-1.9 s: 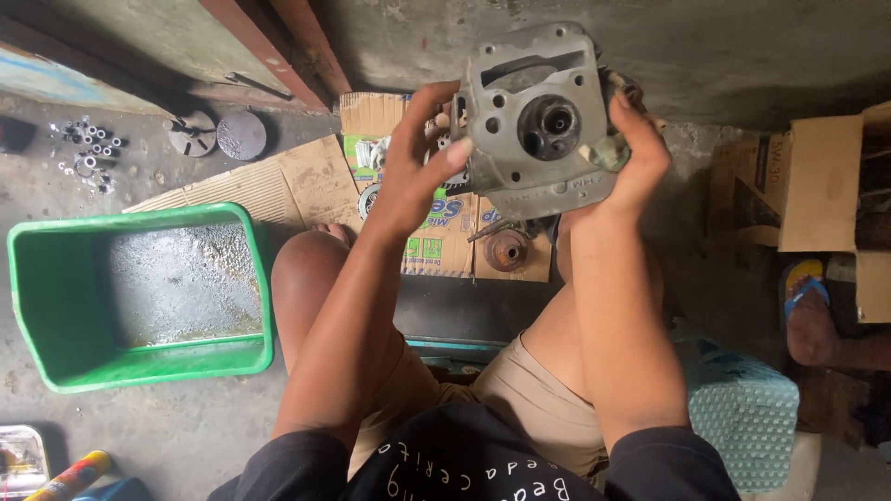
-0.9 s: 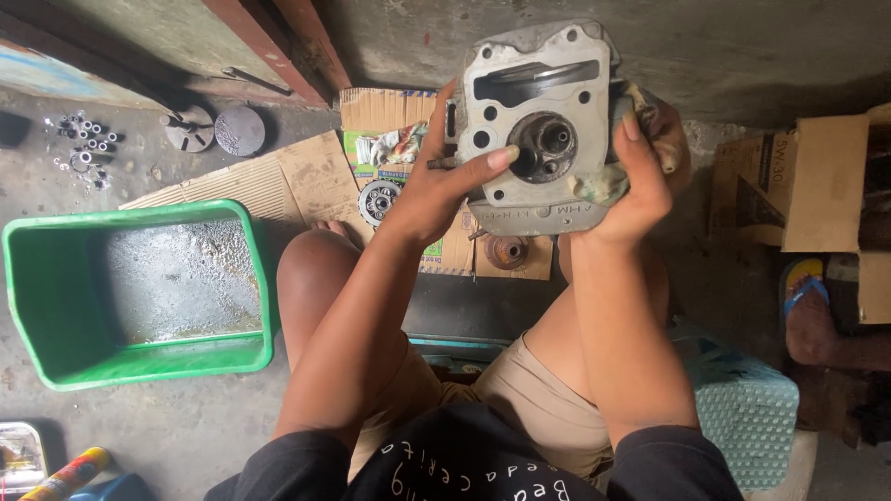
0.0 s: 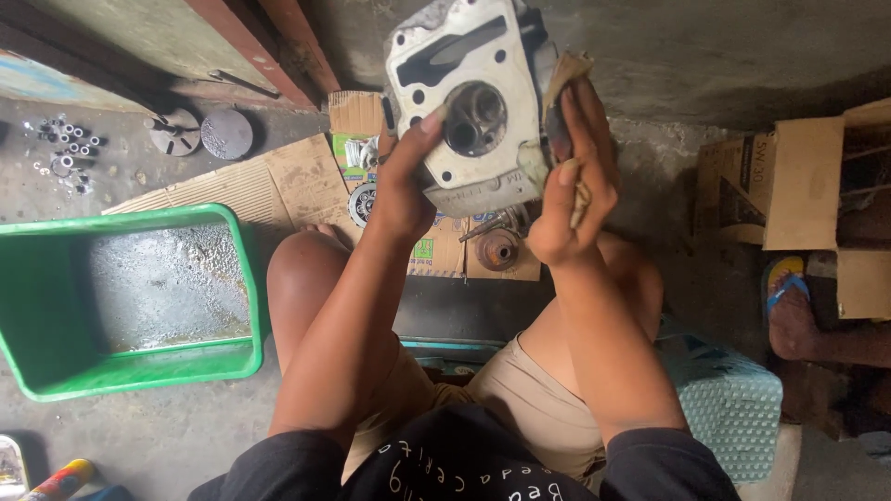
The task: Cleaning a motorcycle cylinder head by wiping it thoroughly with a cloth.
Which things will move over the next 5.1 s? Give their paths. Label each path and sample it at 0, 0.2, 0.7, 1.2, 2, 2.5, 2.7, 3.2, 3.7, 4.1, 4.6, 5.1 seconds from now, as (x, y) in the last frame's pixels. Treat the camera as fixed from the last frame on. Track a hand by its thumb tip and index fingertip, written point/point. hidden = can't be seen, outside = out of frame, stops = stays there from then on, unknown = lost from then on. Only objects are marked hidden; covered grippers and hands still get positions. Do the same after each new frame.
grey metal cylinder head: (466, 100) (482, 120) (473, 114) (489, 133) (475, 109) (467, 107) (468, 110) (460, 110) (457, 111) (471, 129) (485, 139) (486, 143)
dirty beige cloth rag: (560, 118) (568, 134) (568, 127) (582, 142) (576, 127) (560, 102) (562, 102) (562, 98) (554, 89) (559, 131) (578, 133) (576, 125)
left hand: (437, 119)/(476, 98) (454, 138)/(451, 91) (440, 131)/(437, 92) (458, 146)/(433, 78) (422, 117)/(450, 113) (412, 115)/(442, 105) (418, 122)/(448, 118) (411, 130)/(427, 115) (410, 125)/(424, 110) (429, 142)/(421, 85) (449, 150)/(424, 83) (454, 151)/(426, 81)
right hand: (569, 169)/(568, 101) (581, 143)/(552, 97) (588, 142)/(561, 104) (574, 120)/(564, 114) (585, 130)/(561, 122) (564, 188)/(552, 172) (557, 189)/(543, 134) (570, 161)/(556, 142) (565, 183)/(544, 139) (569, 143)/(545, 100) (567, 108)/(561, 123) (566, 116)/(552, 131)

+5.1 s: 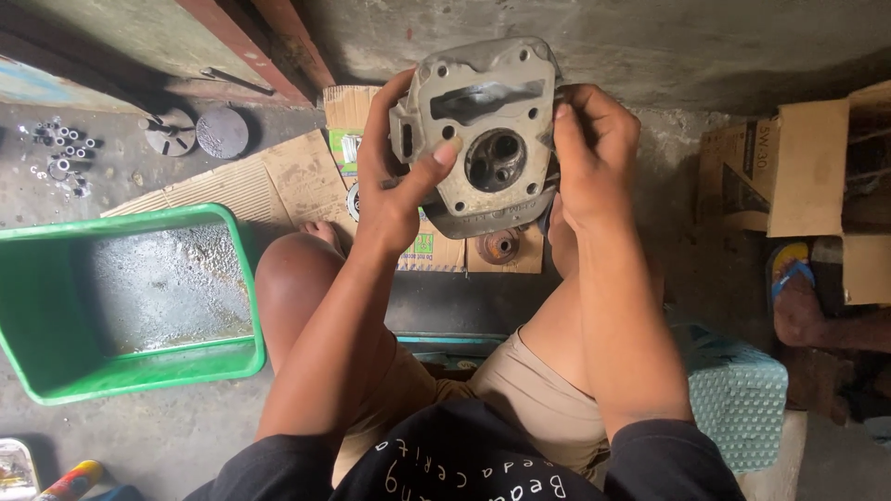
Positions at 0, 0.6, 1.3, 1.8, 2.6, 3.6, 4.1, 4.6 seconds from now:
grey metal cylinder head: (482, 136) (471, 120) (456, 104) (460, 111) (489, 135) (453, 97) (442, 92) (445, 98)
dirty beige cloth rag: (573, 116) (570, 104) (548, 72) (560, 91) (578, 110) (570, 92) (532, 77) (522, 73)
left hand: (448, 146)/(418, 74) (425, 129)/(434, 90) (412, 120)/(420, 96) (416, 127)/(417, 98) (454, 147)/(427, 72) (406, 118)/(402, 88) (398, 118)/(388, 83) (405, 122)/(385, 76)
right hand: (564, 106)/(549, 123) (578, 115)/(556, 79) (563, 116)/(553, 87) (566, 121)/(551, 80) (570, 111)/(587, 80) (556, 99)/(569, 76) (541, 132)/(556, 111) (527, 119)/(522, 71)

